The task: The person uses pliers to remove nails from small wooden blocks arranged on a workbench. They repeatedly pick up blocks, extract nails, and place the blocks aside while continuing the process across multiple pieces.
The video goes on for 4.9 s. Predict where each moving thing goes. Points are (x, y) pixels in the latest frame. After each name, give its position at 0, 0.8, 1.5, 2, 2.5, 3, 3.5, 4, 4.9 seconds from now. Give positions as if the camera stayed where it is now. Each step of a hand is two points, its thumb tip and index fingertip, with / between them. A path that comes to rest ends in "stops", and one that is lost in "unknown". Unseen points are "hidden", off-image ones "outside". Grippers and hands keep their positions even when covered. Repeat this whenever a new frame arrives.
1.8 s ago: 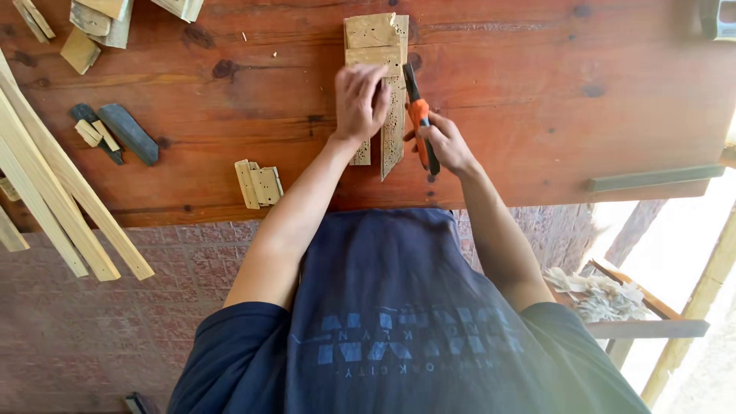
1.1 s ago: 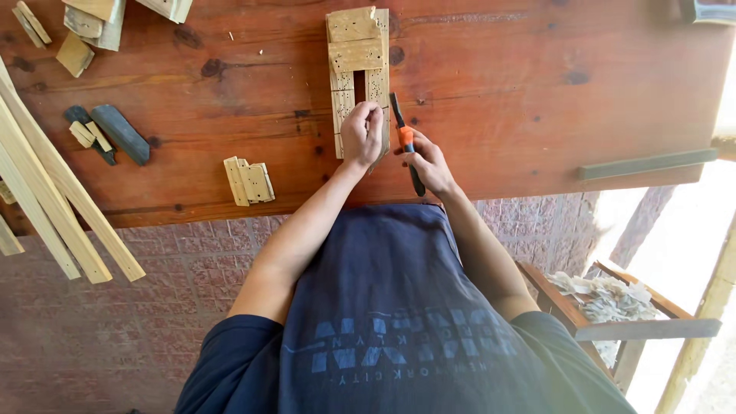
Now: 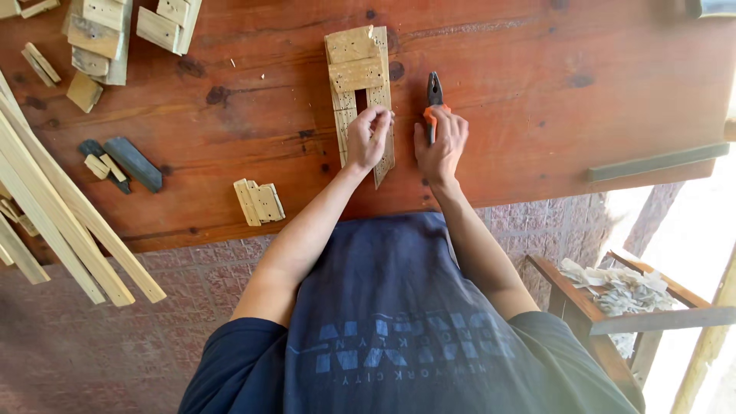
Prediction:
orange-handled pliers: (436, 114) (427, 105) (427, 105) (436, 109) (440, 112) (398, 121) (355, 92) stops
small metal nail: (390, 114) (371, 4) outside hidden hidden hidden hidden hidden hidden
left hand: (387, 113)/(394, 116) (351, 30)/(346, 16) (348, 21)/(343, 23) (379, 74)/(378, 68) (392, 137)/(393, 132) (342, 121)/(338, 112) (343, 89)/(328, 67) (337, 91)/(327, 71) (336, 90)/(327, 71)
right hand: (417, 123)/(431, 110) (370, 5)/(371, 3) outside (422, 81)/(435, 72) (424, 138)/(444, 132) (402, 141)/(407, 141) (361, 115)/(372, 108) stops

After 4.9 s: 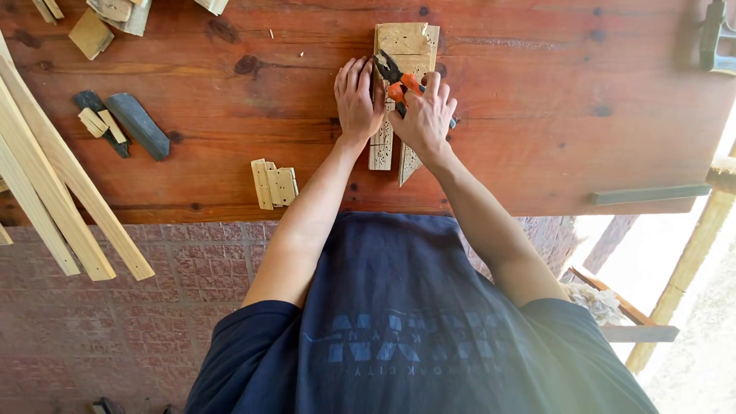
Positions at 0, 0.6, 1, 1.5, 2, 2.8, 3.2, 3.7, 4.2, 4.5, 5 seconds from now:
orange-handled pliers: (403, 87) (401, 87) (402, 83) (403, 86) (409, 76) (437, 128) (452, 139) (472, 122) stops
small metal nail: hidden hidden hidden hidden hidden (429, 101) (442, 108) (441, 101) (441, 53) outside outside
left hand: (379, 82)/(371, 61) (378, 81)/(373, 60) (378, 79)/(375, 59) (377, 81)/(374, 59) (378, 80)/(374, 61) (428, 106)/(429, 102) (435, 111)/(438, 112) (438, 105)/(440, 101) (438, 57)/(442, 51) (411, 15)/outside (398, 25)/(392, 11)
right hand: (396, 113)/(408, 106) (395, 111)/(408, 97) (404, 107)/(418, 111) (400, 111)/(412, 106) (418, 97)/(413, 101) (437, 146)/(433, 146) (450, 158)/(448, 161) (463, 133)/(476, 137) (437, 56)/(443, 47) outside outside

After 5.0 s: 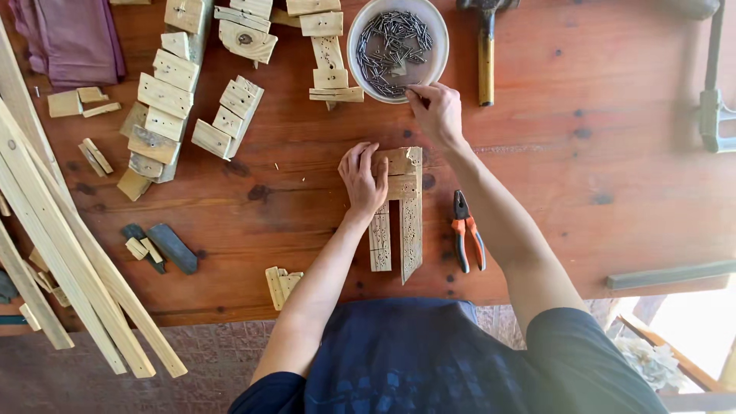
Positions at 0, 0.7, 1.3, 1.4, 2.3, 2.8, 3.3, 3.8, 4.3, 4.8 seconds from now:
orange-handled pliers: (463, 225) (463, 225) (463, 225) (463, 225) (463, 225) (463, 225) (463, 225) (463, 225) (467, 221) (450, 212)
small flat wooden block with nail holes: (398, 186) (392, 191) (364, 250) (350, 268) (250, 297) (259, 293) stops
left hand: (385, 158)/(379, 146) (378, 207)/(367, 192) (358, 266)/(358, 262) (347, 286)/(350, 280) (253, 321)/(260, 311) (260, 317)/(270, 309) (277, 294)/(281, 295) (365, 281)/(367, 279) (418, 270)/(419, 271) (395, 177)/(394, 173)
right hand: (409, 94)/(406, 89) (417, 196)/(418, 185) (381, 239)/(375, 232) (361, 256)/(356, 247) (257, 272)/(249, 276) (265, 265)/(263, 272) (355, 275)/(347, 272) (428, 272)/(425, 267) (456, 239)/(471, 236) (442, 232)/(450, 232)

